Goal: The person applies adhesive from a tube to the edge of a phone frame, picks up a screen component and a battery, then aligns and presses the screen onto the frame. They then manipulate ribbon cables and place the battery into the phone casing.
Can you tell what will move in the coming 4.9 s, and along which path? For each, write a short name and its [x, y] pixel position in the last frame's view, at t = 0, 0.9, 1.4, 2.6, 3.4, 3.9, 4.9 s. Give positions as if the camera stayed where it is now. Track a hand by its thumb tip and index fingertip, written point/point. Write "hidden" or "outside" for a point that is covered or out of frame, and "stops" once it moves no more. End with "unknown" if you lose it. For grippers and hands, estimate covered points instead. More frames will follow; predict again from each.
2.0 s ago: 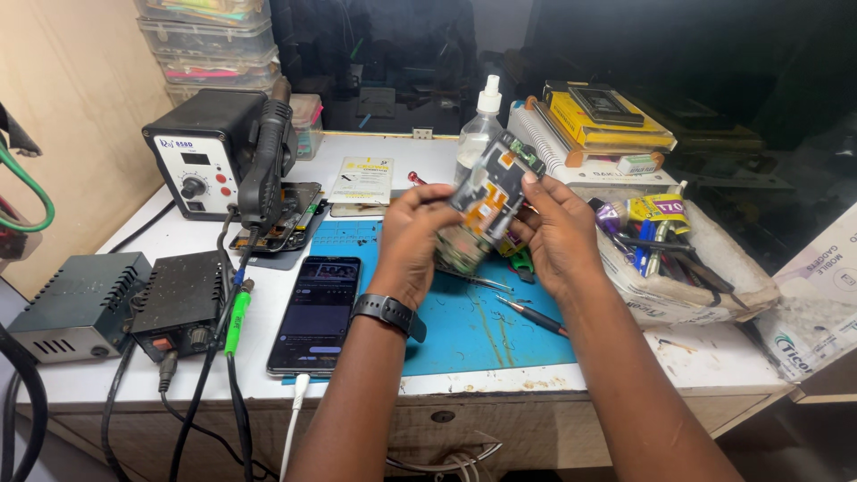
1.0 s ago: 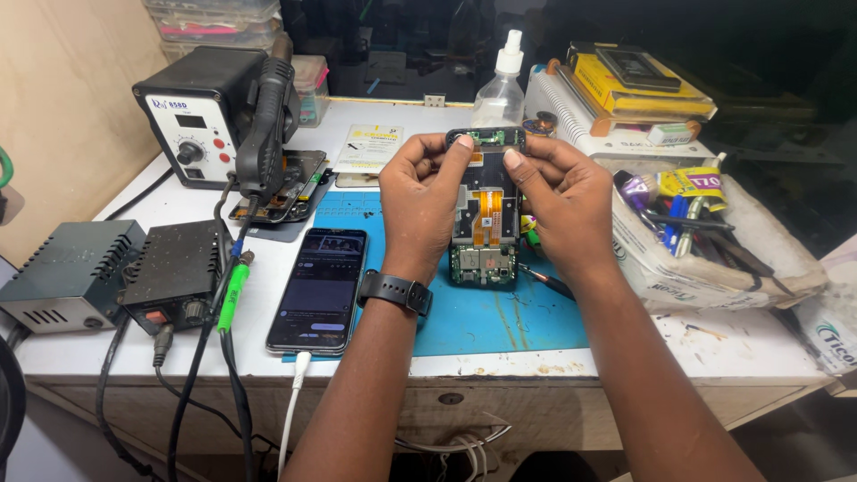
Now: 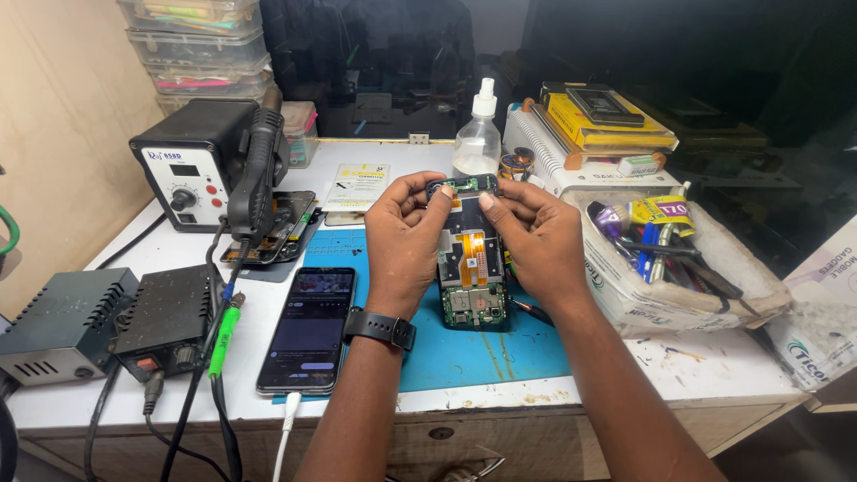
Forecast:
opened phone frame with circuit boards: [470, 253] [472, 253] [473, 254] [476, 240] [430, 238] [456, 212] [463, 225]
left hand: [448, 191]/[446, 176] [454, 191]/[453, 176] [452, 191]/[451, 177] [451, 188]/[430, 176] [408, 194]/[401, 185] [452, 215]/[444, 196] [456, 212]/[459, 195]
right hand: [485, 203]/[483, 185] [488, 202]/[484, 183] [488, 204]/[486, 183] [508, 188]/[504, 182] [453, 235]/[445, 236] [471, 218]/[464, 211] [472, 215]/[471, 211]

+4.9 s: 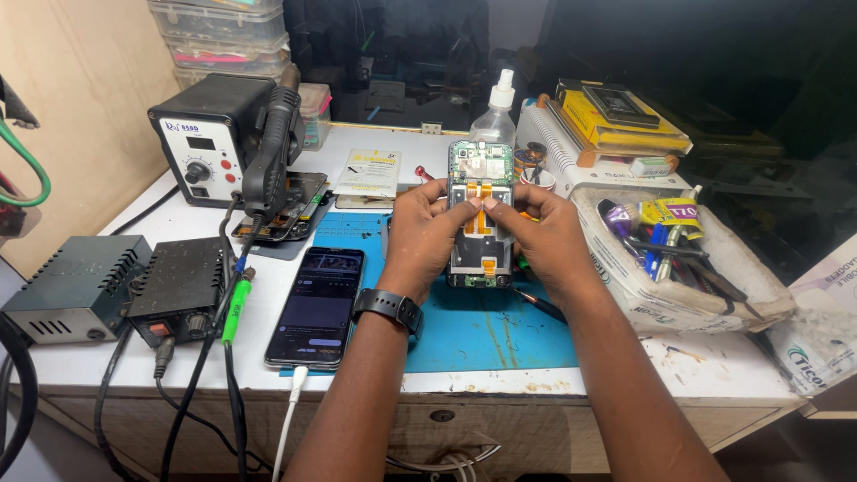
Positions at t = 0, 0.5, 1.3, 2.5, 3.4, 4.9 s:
left hand: [475, 201]/[478, 185] [474, 199]/[477, 194] [475, 196]/[478, 197] [479, 199]/[481, 196] [488, 201]/[481, 196] [492, 196]/[490, 200]
right hand: [490, 205]/[489, 202] [493, 206]/[490, 203] [496, 202]/[490, 201] [504, 191]/[495, 213] [497, 196]/[493, 220] [501, 192]/[496, 208]

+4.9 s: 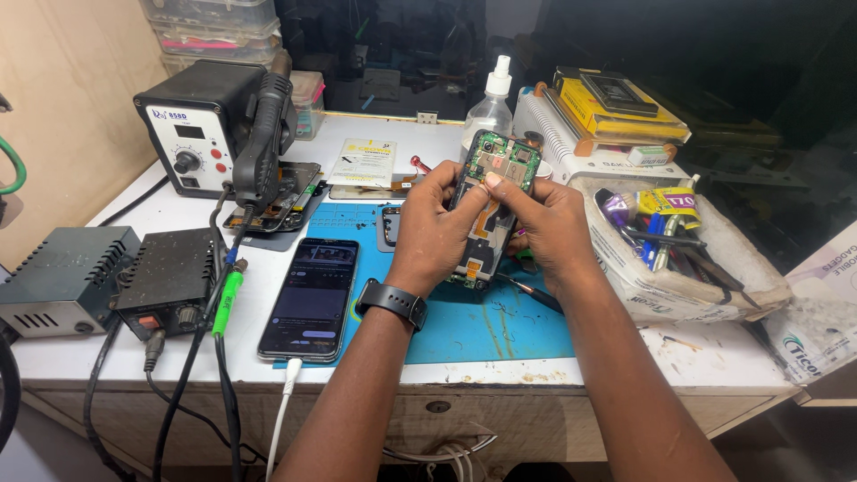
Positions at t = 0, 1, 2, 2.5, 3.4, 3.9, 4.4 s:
opened phone frame with circuit boards: [487, 209] [472, 209] [457, 182] [416, 150] [394, 150] [419, 163] [439, 168]
white phone battery with green tab: hidden hidden hidden [452, 212] [496, 143] [511, 140] [478, 147]
left hand: [486, 185]/[485, 189] [463, 180]/[468, 186] [434, 162]/[447, 161] [388, 134]/[403, 130] [362, 139]/[379, 129] [388, 143]/[406, 136] [409, 146]/[429, 143]
right hand: [496, 181]/[491, 198] [502, 171]/[487, 197] [507, 183]/[487, 190] [465, 201]/[473, 183] [500, 134]/[495, 124] [535, 117]/[500, 113] [496, 142]/[485, 136]

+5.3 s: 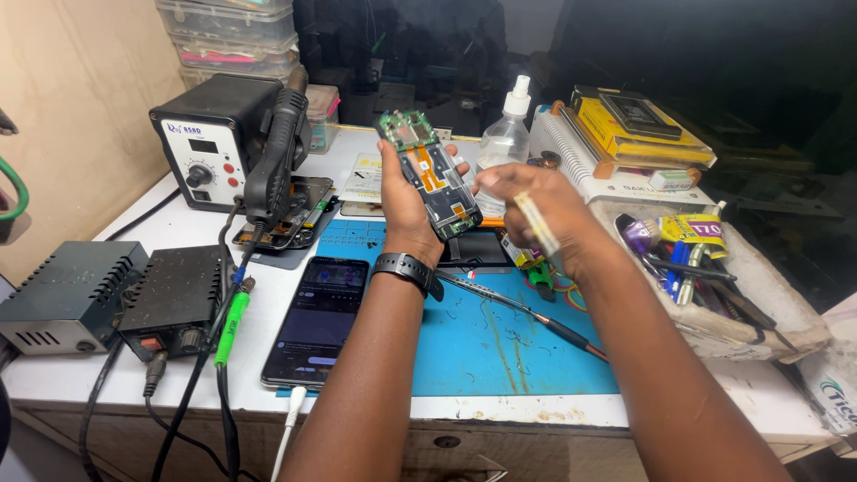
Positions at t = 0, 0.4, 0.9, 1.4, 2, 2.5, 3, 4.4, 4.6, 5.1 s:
opened phone frame with circuit boards: [430, 174] [437, 157] [447, 155] [435, 175] [443, 186] [454, 185] [454, 185] [488, 191] stops
white phone battery with green tab: [537, 225] [503, 277] [493, 285] [531, 215] [480, 184] [465, 193] [463, 192] [488, 206] stops
left hand: [377, 145]/[435, 133] [406, 134]/[442, 129] [432, 139]/[449, 127] [384, 142]/[444, 135] [406, 147]/[460, 141] [411, 150]/[460, 147] [411, 143]/[461, 144] [506, 187]/[499, 164] stops
right hand: [492, 182]/[480, 186] [459, 225]/[457, 218] [455, 229]/[459, 230] [532, 155]/[512, 177] [498, 184]/[495, 165] [488, 194]/[482, 174] [487, 195]/[486, 179] [518, 161]/[506, 167] stops

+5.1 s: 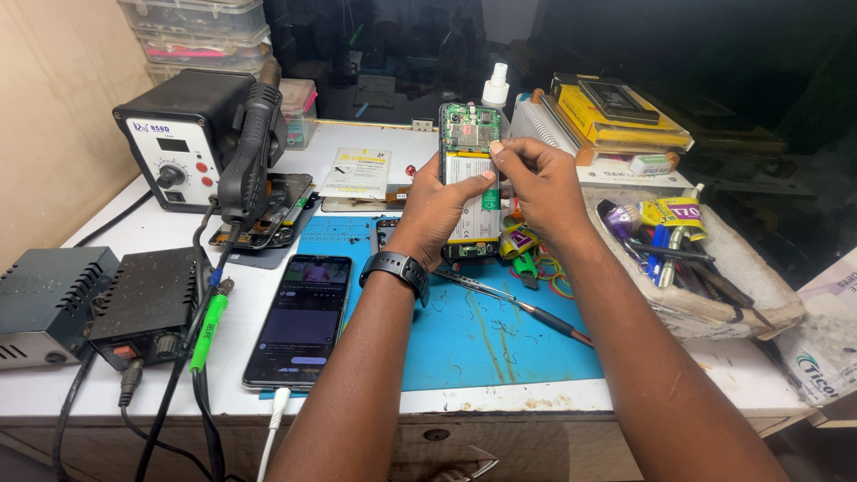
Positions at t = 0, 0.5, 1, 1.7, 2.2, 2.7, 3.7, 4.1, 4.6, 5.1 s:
opened phone frame with circuit boards: [470, 182] [466, 181] [467, 182] [462, 188] [464, 183] [465, 184] [470, 186] [468, 185] [446, 174] [444, 174]
white phone battery with green tab: [471, 197] [468, 197] [470, 198] [467, 201] [469, 200] [470, 200] [476, 202] [473, 199] [453, 186] [451, 187]
left hand: [489, 178]/[484, 155] [486, 179]/[480, 155] [471, 152]/[465, 150] [463, 157]/[459, 148] [469, 155]/[465, 146] [470, 155]/[465, 144] [474, 158]/[469, 149] [459, 153]/[466, 145] [425, 145]/[436, 138] [426, 144]/[432, 140]
right hand: [495, 150]/[486, 159] [500, 144]/[484, 159] [494, 150]/[483, 155] [487, 155]/[480, 155] [486, 151]/[480, 157] [489, 150]/[481, 161] [490, 153]/[486, 158] [497, 148]/[486, 159] [481, 159]/[468, 165] [465, 165]/[461, 160]

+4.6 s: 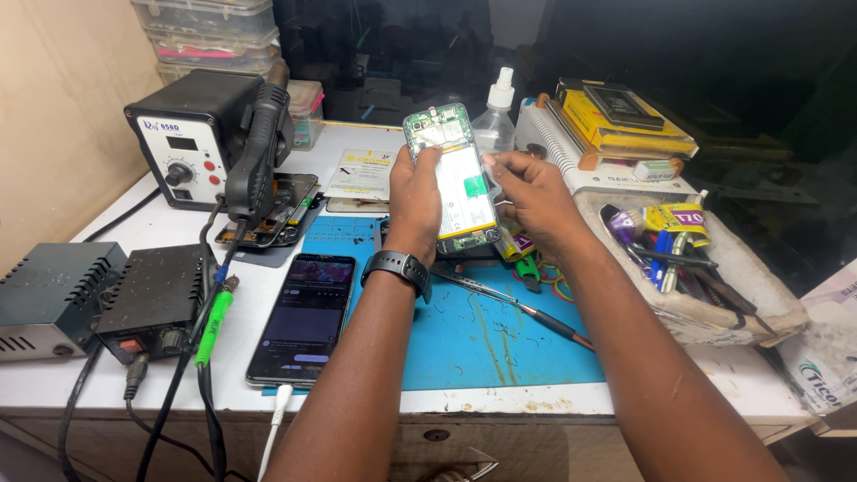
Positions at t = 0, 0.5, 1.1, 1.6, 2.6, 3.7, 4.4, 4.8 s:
opened phone frame with circuit boards: [453, 178] [451, 178] [437, 171] [426, 172] [446, 178] [441, 183] [451, 181] [453, 179]
white phone battery with green tab: [459, 190] [457, 191] [447, 183] [436, 181] [455, 191] [447, 194] [456, 194] [460, 190]
left hand: [433, 149]/[444, 142] [434, 148]/[439, 144] [414, 143]/[422, 135] [402, 148]/[410, 139] [432, 148]/[436, 147] [438, 146]/[428, 143] [435, 148]/[443, 142] [438, 147]/[445, 140]
right hand: [488, 163]/[475, 169] [472, 170]/[468, 164] [499, 148]/[466, 160] [477, 170]/[474, 179] [485, 168]/[481, 173] [471, 174]/[467, 174] [486, 167]/[474, 174] [490, 161]/[479, 171]

